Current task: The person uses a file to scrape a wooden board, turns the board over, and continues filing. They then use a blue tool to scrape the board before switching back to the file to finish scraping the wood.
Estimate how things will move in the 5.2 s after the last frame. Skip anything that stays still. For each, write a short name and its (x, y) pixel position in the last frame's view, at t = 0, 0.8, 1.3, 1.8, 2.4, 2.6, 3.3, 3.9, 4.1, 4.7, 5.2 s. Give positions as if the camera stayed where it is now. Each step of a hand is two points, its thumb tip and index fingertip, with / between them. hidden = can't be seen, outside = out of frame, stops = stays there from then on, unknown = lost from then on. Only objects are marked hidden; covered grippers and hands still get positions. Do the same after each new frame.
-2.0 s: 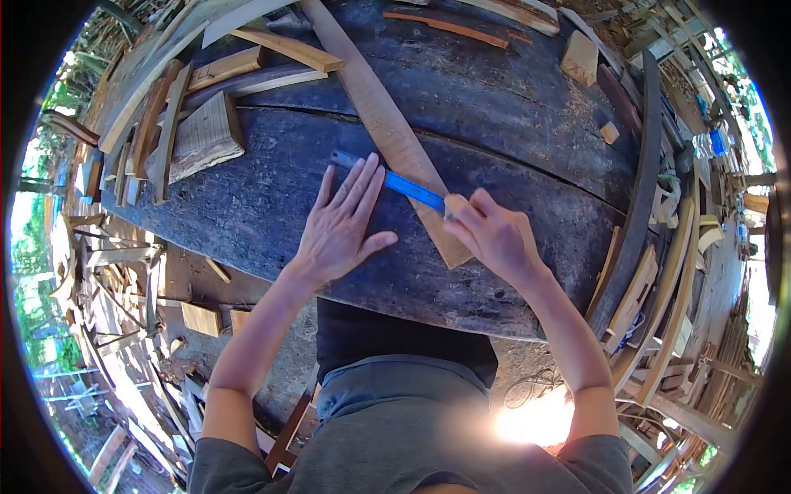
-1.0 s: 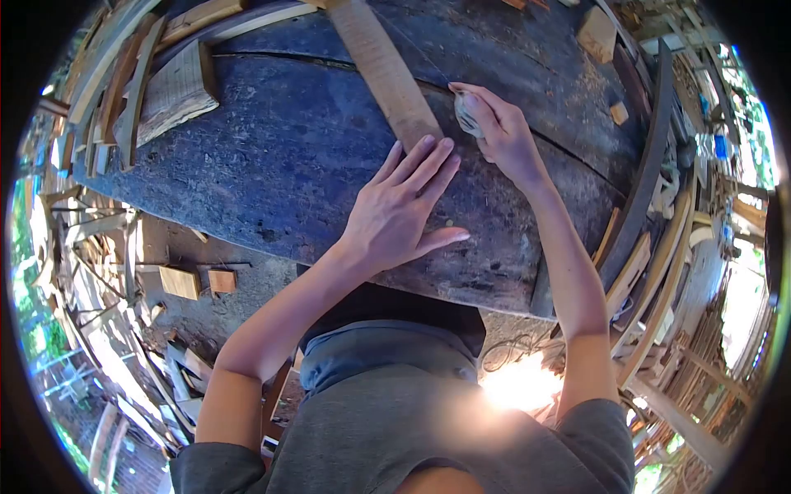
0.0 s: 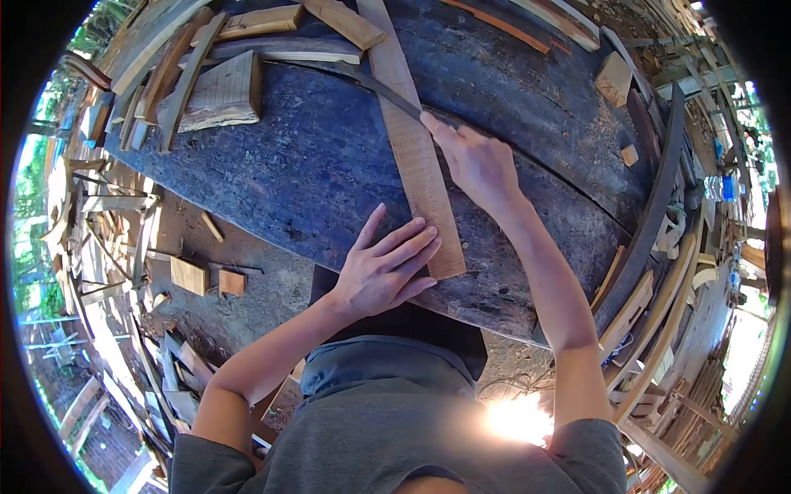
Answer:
long flat wooden board: (400, 105) (400, 115) (399, 111) (401, 114) (402, 118) hidden hidden hidden hidden (405, 119) (406, 123)
metal file with handle: (400, 103) (418, 175) (421, 160) (424, 165) (405, 129) (399, 112) (411, 133) (415, 144) (400, 100) (407, 131) (403, 123)
left hand: (429, 282)/(438, 241) (407, 238)/(409, 197) (426, 226)/(398, 172) stops
right hand: (449, 152)/(429, 121) (467, 222)/(448, 188) (463, 214)/(444, 177) (470, 220)/(453, 185) (456, 179)/(436, 146) (452, 165)/(429, 131) (462, 182)/(439, 148) (466, 196)/(448, 162) (445, 151)/(430, 119) (458, 184)/(440, 150) (451, 176)/(434, 142)

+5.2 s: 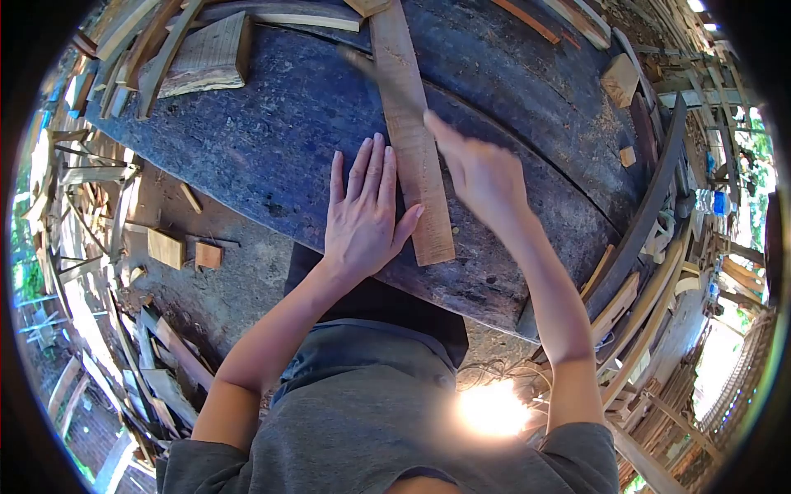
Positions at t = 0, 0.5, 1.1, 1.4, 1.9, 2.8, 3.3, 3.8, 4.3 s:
long flat wooden board: (403, 96) (403, 95) (403, 95) (402, 95) (402, 92) (399, 80) (399, 84) (397, 69) (438, 73)
metal file with handle: (400, 96) (401, 98) (404, 152) (392, 81) (381, 62) (394, 64) (389, 61) (420, 172) (562, 186)
left hand: (417, 205)/(387, 148) (416, 206)/(387, 152) (414, 207)/(389, 156) (415, 208)/(388, 156) (374, 171)/(373, 127) (405, 215)/(424, 176) (405, 212)/(426, 181) (389, 181)/(395, 134) (477, 198)/(488, 185)
right hand: (447, 156)/(433, 119) (451, 162)/(433, 124) (452, 215)/(434, 176) (438, 144)/(422, 106) (434, 115)/(412, 79) (445, 122)/(425, 85) (441, 117)/(424, 83) (423, 243)/(470, 184) (530, 265)/(513, 225)

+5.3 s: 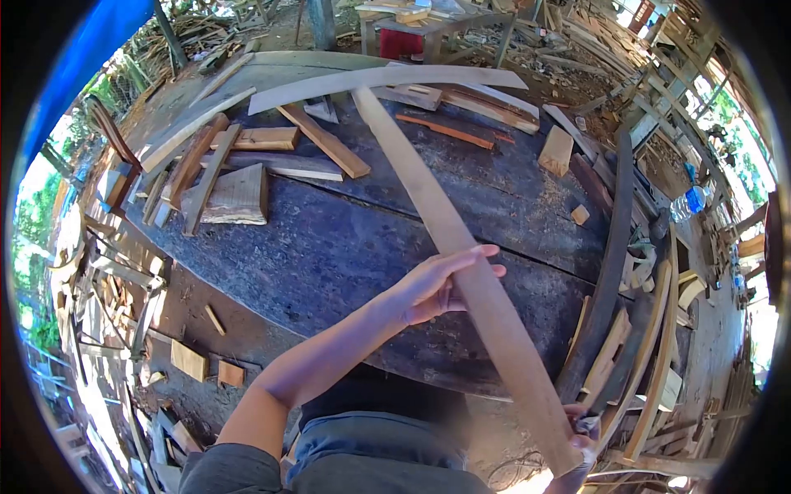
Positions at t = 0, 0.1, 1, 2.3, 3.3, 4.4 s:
long flat wooden board: (452, 241) (457, 240) (386, 275) (409, 283) (411, 281) (414, 278)
metal file with handle: (622, 368) (630, 371) (541, 273) (436, 222) (467, 172) (473, 189)
left hand: (475, 250)/(490, 250) (485, 252)/(498, 245) (423, 295)/(437, 283) (424, 284)/(428, 252) (436, 273)/(438, 241) (444, 263)/(444, 234)
right hand: (572, 438)/(565, 408) (586, 430)/(583, 403) (540, 310)/(530, 300) (462, 273)/(457, 237) (481, 223)/(479, 191) (487, 239)/(486, 209)

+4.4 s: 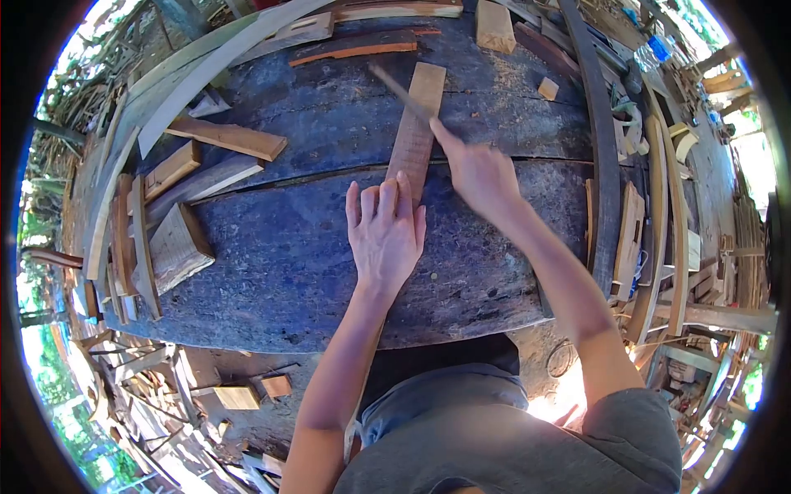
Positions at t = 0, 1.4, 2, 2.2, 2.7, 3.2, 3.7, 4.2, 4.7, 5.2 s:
metal file with handle: (414, 106) (414, 82) (416, 99) (416, 129) (411, 148) (413, 141) (414, 146) (423, 139) (409, 136) (423, 128)
right hand: (455, 156)/(439, 123) (455, 134)/(437, 103) (460, 146)/(440, 116) (467, 167)/(444, 134) (464, 178)/(441, 145) (463, 181)/(445, 148) (466, 191)/(447, 152) (471, 188)/(451, 150) (460, 181)/(441, 147) (470, 172)/(450, 138)

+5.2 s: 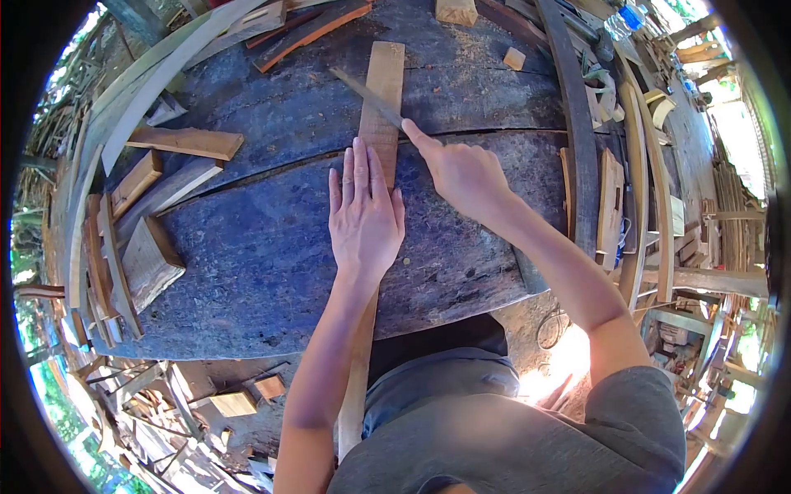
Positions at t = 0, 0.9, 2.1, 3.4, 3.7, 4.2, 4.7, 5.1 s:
metal file with handle: (382, 107) (383, 55) (389, 72) (393, 49) (396, 56) (404, 50) (388, 46) (376, 72)
right hand: (435, 149)/(411, 116) (424, 101)/(405, 70) (435, 125)/(415, 92) (428, 99)/(413, 65) (435, 108)/(418, 75) (437, 105)/(421, 74) (429, 95)/(413, 66) (426, 118)/(404, 87)

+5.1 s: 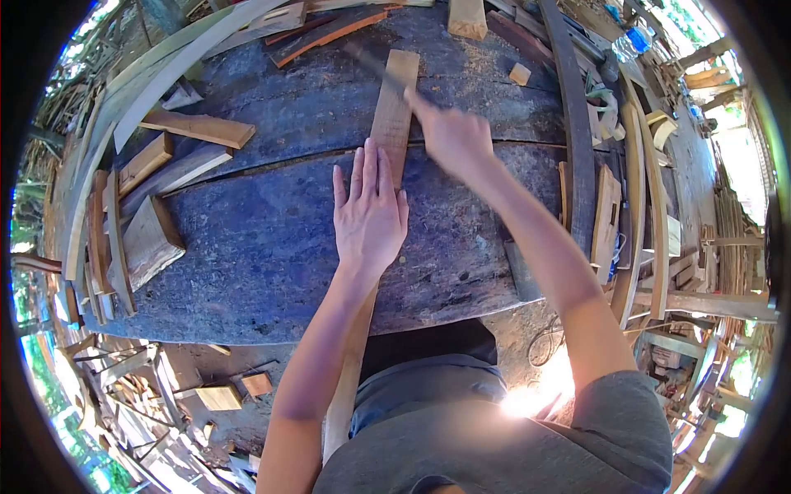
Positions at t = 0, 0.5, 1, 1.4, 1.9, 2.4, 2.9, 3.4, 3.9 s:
long flat wooden board: (374, 220) (374, 223) (366, 232) (369, 234) (366, 235) (366, 237) (366, 239) (368, 238) (368, 233)
metal file with handle: (387, 78) (396, 82) (366, 154) (381, 109) (359, 141) (359, 157) (358, 157) (363, 155) (378, 132)
left hand: (396, 191)/(378, 149) (400, 196)/(383, 157) (391, 218)/(382, 183) (383, 214)/(381, 185) (372, 220)/(381, 186) (376, 218)/(381, 188) (376, 219)/(388, 193) stops
right hand: (431, 124)/(412, 94) (440, 130)/(418, 98) (432, 186)/(404, 152) (427, 152)/(406, 120) (415, 183)/(392, 151) (417, 201)/(396, 168) (416, 203)/(392, 169) (422, 198)/(398, 165) (427, 176)/(402, 143)

